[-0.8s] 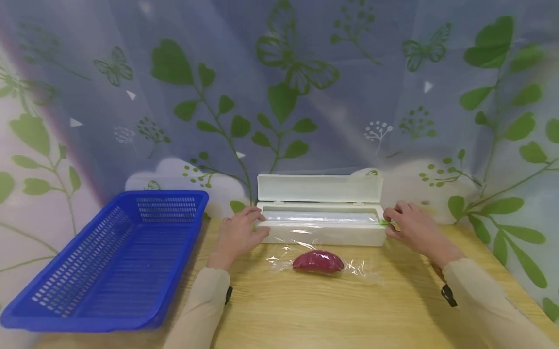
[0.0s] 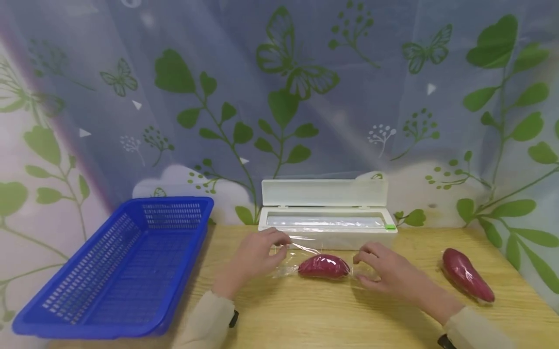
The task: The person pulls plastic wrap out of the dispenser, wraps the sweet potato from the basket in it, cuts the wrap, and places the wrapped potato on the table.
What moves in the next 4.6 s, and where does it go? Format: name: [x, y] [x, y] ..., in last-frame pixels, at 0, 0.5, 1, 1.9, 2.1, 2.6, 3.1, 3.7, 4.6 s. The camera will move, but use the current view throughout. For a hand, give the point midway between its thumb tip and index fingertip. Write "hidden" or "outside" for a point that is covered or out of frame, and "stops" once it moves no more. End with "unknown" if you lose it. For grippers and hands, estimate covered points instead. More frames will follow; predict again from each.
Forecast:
clear plastic wrap sheet: [321, 255] [324, 257] [327, 250] [328, 252] [327, 253] [328, 256] [331, 262] [329, 263] [326, 264]
left hand: [288, 242] [308, 254] [281, 225] [278, 237] [278, 238] [277, 242] [276, 257] [275, 257] [315, 255]
right hand: [351, 263] [336, 259] [374, 231] [375, 230] [377, 232] [382, 240] [386, 257] [377, 251] [337, 260]

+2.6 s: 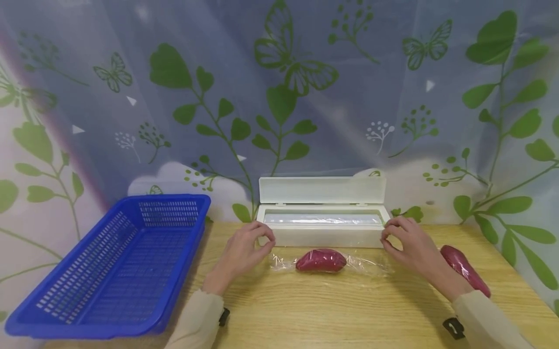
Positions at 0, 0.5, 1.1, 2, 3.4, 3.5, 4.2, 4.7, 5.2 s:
purple sweet potato: [321, 261] [321, 261] [321, 261] [323, 263] [322, 275] [322, 274] [322, 274] [324, 264] [325, 262]
clear plastic wrap sheet: [326, 254] [329, 260] [326, 261] [323, 262] [322, 274] [322, 274] [322, 274] [324, 264] [325, 262]
left hand: [274, 240] [274, 255] [273, 255] [313, 252] [296, 267] [296, 265] [303, 253] [309, 253] [308, 259]
right hand: [379, 238] [383, 254] [375, 248] [335, 257] [343, 265] [343, 266] [327, 268] [330, 253] [332, 250]

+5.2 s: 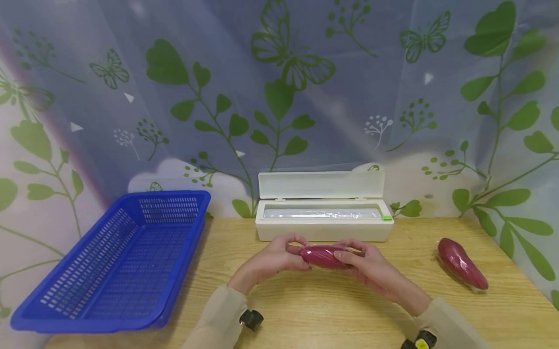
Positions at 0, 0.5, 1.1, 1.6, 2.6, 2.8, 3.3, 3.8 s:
purple sweet potato: [324, 256] [327, 255] [328, 257] [330, 257] [332, 265] [353, 262] [406, 258] [425, 253]
clear plastic wrap sheet: [324, 256] [327, 255] [328, 257] [330, 257] [332, 265] [353, 262] [406, 258] [425, 253]
left hand: [307, 253] [312, 251] [322, 252] [320, 253] [320, 259] [312, 255] [278, 258] [269, 262]
right hand: [332, 245] [333, 240] [332, 242] [332, 256] [333, 263] [351, 263] [398, 261] [418, 257]

